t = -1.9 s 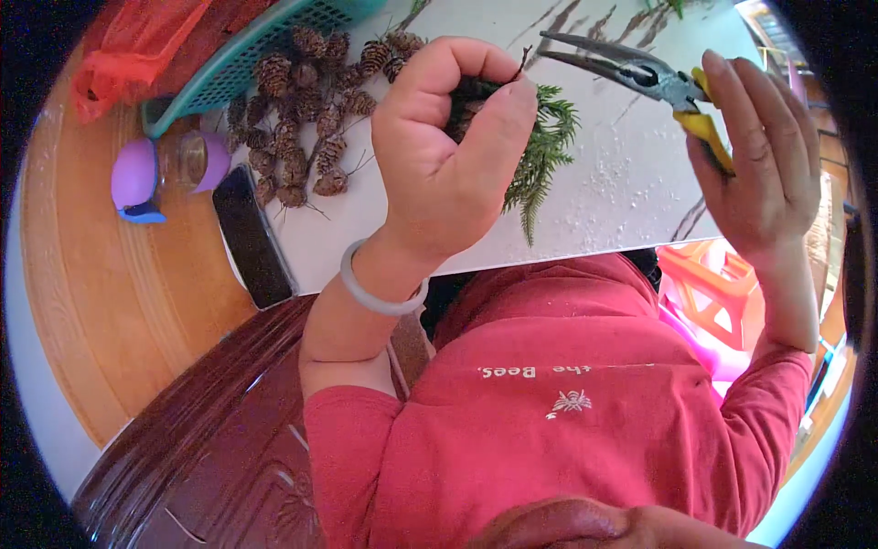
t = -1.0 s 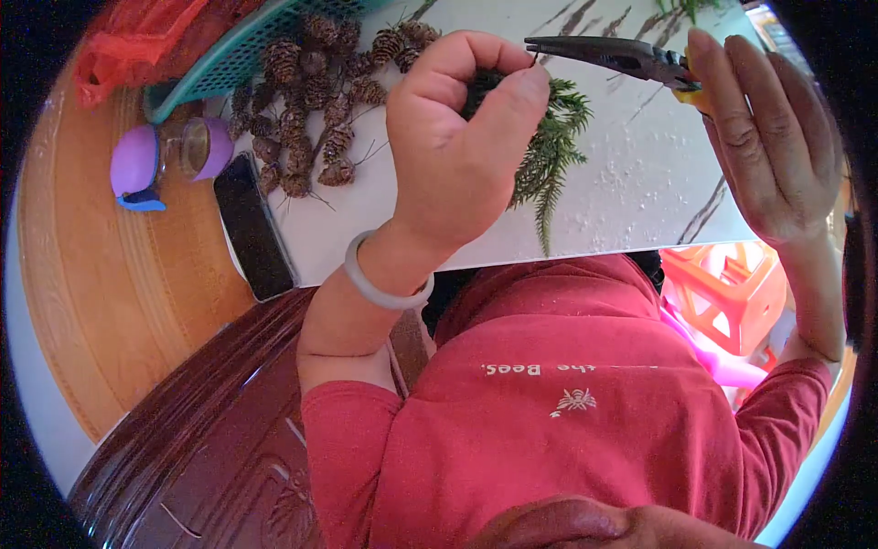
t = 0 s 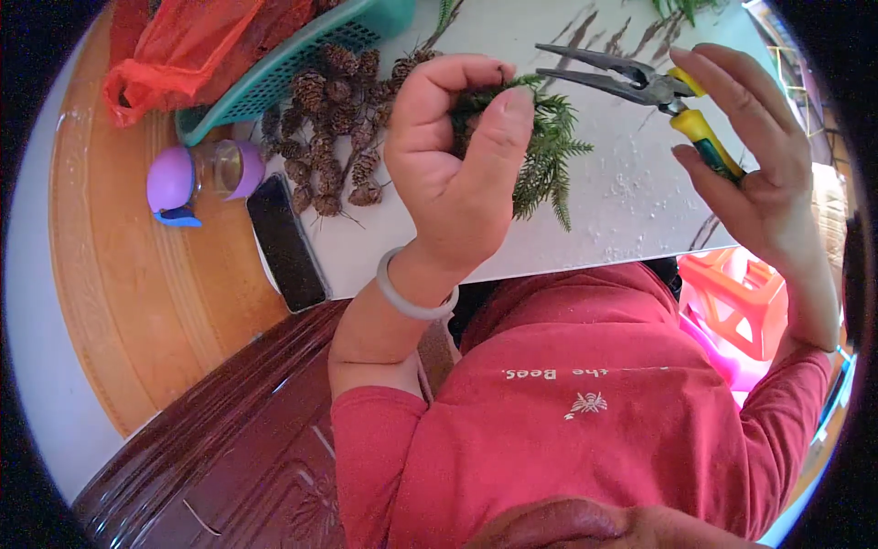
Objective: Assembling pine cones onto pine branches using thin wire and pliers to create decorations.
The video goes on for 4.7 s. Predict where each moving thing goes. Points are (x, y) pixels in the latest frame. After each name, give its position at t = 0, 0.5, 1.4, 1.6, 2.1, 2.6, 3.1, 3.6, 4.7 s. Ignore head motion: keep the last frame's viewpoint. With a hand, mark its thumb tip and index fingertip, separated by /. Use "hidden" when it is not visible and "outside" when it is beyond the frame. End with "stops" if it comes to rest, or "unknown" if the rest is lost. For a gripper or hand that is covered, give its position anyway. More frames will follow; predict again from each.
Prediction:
needle-nose pliers with yellow and green handles: (658, 91) (633, 108) (636, 127) (634, 130) (642, 138) (638, 137) (625, 93) (626, 95) (685, 83)
green pine sprig with wired cone: (538, 143) (518, 144) (529, 147) (535, 144) (543, 155) (536, 164) (455, 165) (592, 134) hidden
left hand: (520, 94)/(496, 66) (541, 119)/(518, 89) (560, 132)/(543, 101) (563, 136)/(539, 87) (587, 164)/(528, 71) (581, 173)/(521, 87) (418, 147)/(409, 82) (597, 157)/(560, 69) unknown
right hand: (698, 133)/(686, 49) (676, 150)/(625, 68) (667, 151)/(632, 94) (668, 163)/(635, 104) (670, 191)/(640, 120) (660, 186)/(636, 125) (641, 141)/(624, 81) (660, 131)/(651, 78) unknown

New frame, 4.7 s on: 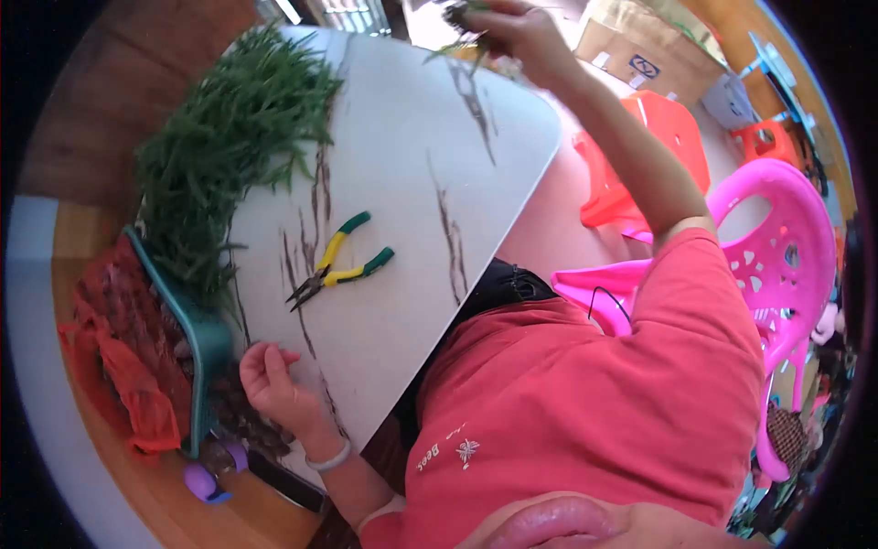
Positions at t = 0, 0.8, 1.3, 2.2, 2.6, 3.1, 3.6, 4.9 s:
green pine sprig: hidden hidden hidden (170, 283) (155, 346) (186, 331) (218, 326) (266, 392)
left hand: (271, 350)/(265, 347) (233, 410)/(205, 405) (225, 424)/(202, 415) (219, 436)/(203, 430) (159, 380)/(159, 363) (185, 360)/(184, 347) (215, 362)/(206, 335) (273, 397)/(263, 384)
right hand: (468, 50)/(455, 11) (211, 166)/(192, 135) (173, 213)/(174, 197) (149, 245)/(156, 248) (169, 338)/(177, 343) (197, 329)/(198, 326) (227, 304)/(219, 295) (222, 362)/(221, 353)

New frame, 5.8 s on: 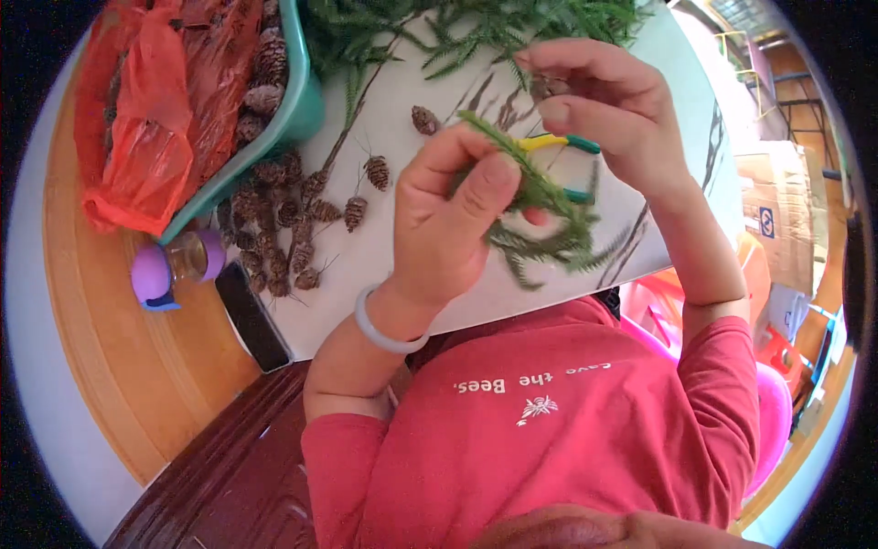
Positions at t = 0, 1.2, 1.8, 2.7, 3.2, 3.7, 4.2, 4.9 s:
green pine sprig: (546, 206) (494, 132) (503, 131) (525, 134) (526, 145) (523, 158) (502, 137) (494, 139)
brown pine cone: (549, 91) (647, 159) (636, 167) (603, 172) (608, 168) (597, 168) (577, 160) (567, 174)
left hand: (525, 183)/(527, 152) (494, 157)/(453, 116) (480, 154)/(475, 133) (499, 163)/(504, 151) (500, 171)/(511, 162) (505, 177)/(512, 163) (497, 148)/(493, 132) (503, 165)/(490, 146)
right hand: (557, 107)/(534, 50) (572, 171)/(564, 125) (565, 175)/(558, 137) (545, 160)/(537, 138) (554, 173)/(543, 131) (538, 181)/(527, 118) (527, 168)/(515, 114) (515, 183)/(500, 130)

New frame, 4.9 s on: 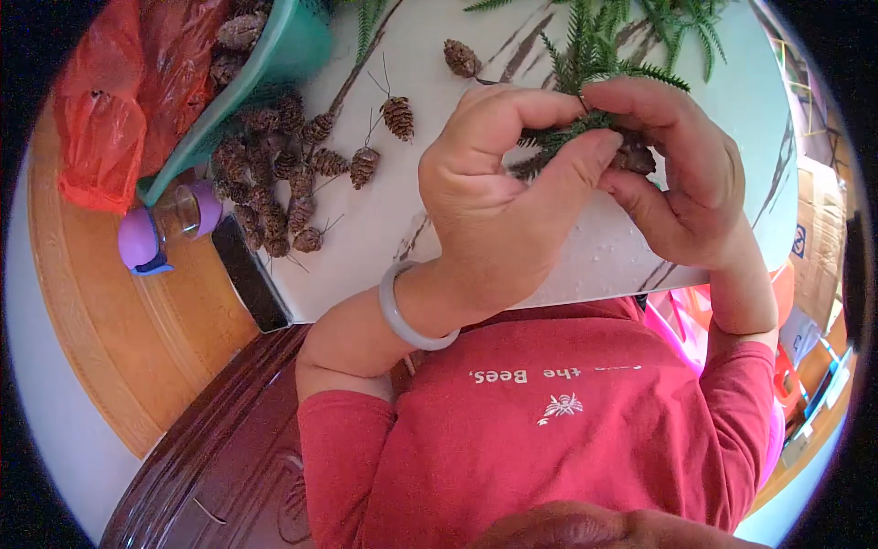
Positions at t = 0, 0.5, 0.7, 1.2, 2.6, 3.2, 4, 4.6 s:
needle-nose pliers with yellow and green handles: (646, 171) (646, 171) (646, 171) (646, 171) (533, 236) (508, 253) (497, 263) (506, 346)
green pine sprig: (583, 103) (572, 93) (581, 94) (546, 60) (428, 362) (434, 357) (348, 227) (396, 374)
brown pine cone: (631, 155) (621, 171) (621, 180) (583, 192) (402, 369) (408, 356) (415, 378) (419, 394)
left hand: (592, 146)/(574, 113) (583, 138)/(573, 127) (584, 139)/(572, 133) (524, 120)/(487, 119) (412, 339)/(408, 311) (414, 327)/(425, 289) (400, 276)/(370, 287) (405, 379)/(411, 354)
right hand: (604, 178)/(600, 92) (598, 211)/(590, 99) (615, 227)/(594, 97) (637, 195)/(626, 119) (615, 274)/(540, 185) (590, 272)/(505, 211) (543, 312)/(531, 247) (551, 349)/(516, 318)

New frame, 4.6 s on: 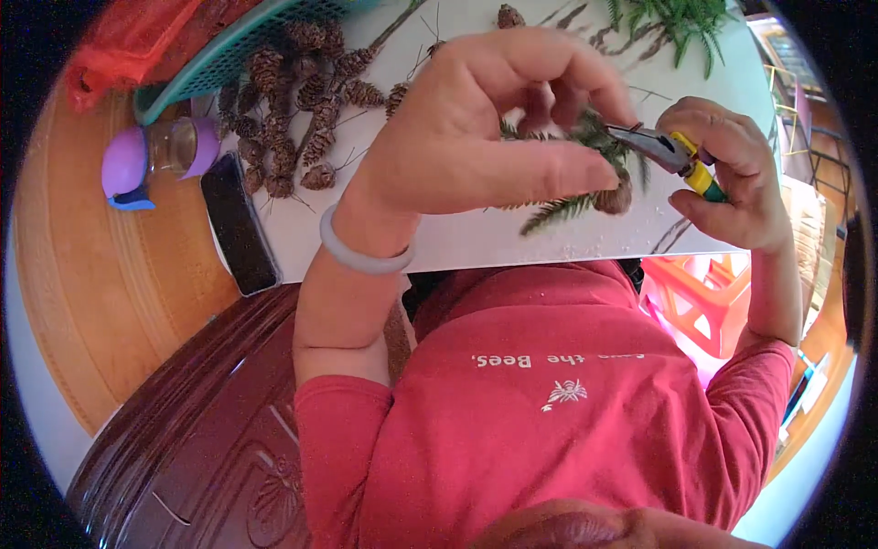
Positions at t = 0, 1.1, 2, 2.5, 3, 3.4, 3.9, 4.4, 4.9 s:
needle-nose pliers with yellow and green handles: (675, 154) (652, 142) (687, 131) (670, 108) (681, 119) (683, 139) (679, 136) (692, 141) (694, 137)
green pine sprig: (576, 172) (589, 156) (611, 193) (589, 119) (590, 70) (602, 141) (571, 81) (647, 83) (636, 132)
brown pine cone: (612, 195) hidden (561, 191) hidden hidden hidden (552, 109) (604, 130) hidden
left hand: (590, 176)/(616, 122) (583, 127)/(580, 95) (640, 160)/(632, 117) (610, 103)/(578, 61) (620, 94)/(587, 31) (641, 67)/(639, 65) (626, 128)/(582, 59) (632, 121)/(617, 88) (633, 120)/(636, 105)
right hand: (684, 195)/(670, 139) (650, 197)/(647, 140) (704, 169)/(673, 87) (686, 151)/(670, 89) (684, 187)/(666, 122) (687, 183)/(679, 123) (680, 190)/(678, 128) (686, 196)/(685, 131) (690, 181)/(692, 121)

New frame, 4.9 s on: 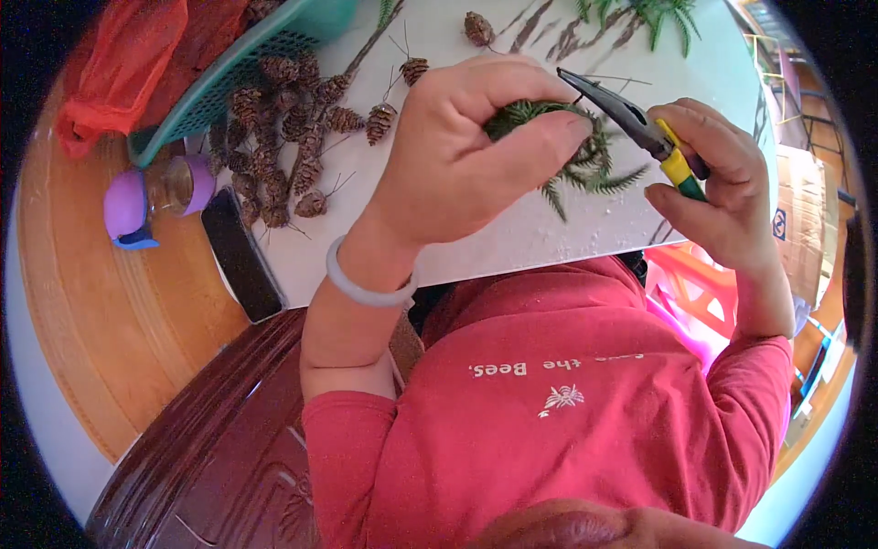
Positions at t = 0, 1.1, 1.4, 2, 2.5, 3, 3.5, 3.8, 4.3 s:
needle-nose pliers with yellow and green handles: (654, 139) (644, 124) (636, 131) (674, 127) (661, 112) (653, 111) (644, 125) (659, 137) (658, 156)
green pine sprig: (576, 151) (558, 180) (522, 39) (602, 197) (602, 172) (602, 167) (536, 118) (579, 142) (575, 194)
brown pine cone: hidden (508, 178) (519, 180) (540, 184) (541, 160) (546, 155) (552, 167) (556, 175) (547, 218)
left hand: (571, 139)/(575, 120) (546, 111)/(555, 98) (561, 89)/(552, 76) (578, 111)/(588, 113) (573, 89)/(578, 90) (579, 85)/(576, 88) (568, 90)/(554, 61) (498, 28)/(582, 53) (541, 114)/(609, 144)
right hand: (656, 186)/(650, 122) (653, 162)/(631, 95) (652, 199)/(627, 132) (694, 173)/(668, 98) (681, 152)/(653, 84) (670, 148)/(646, 83) (660, 185)/(638, 112) (668, 193)/(651, 128) (667, 201)/(651, 136)

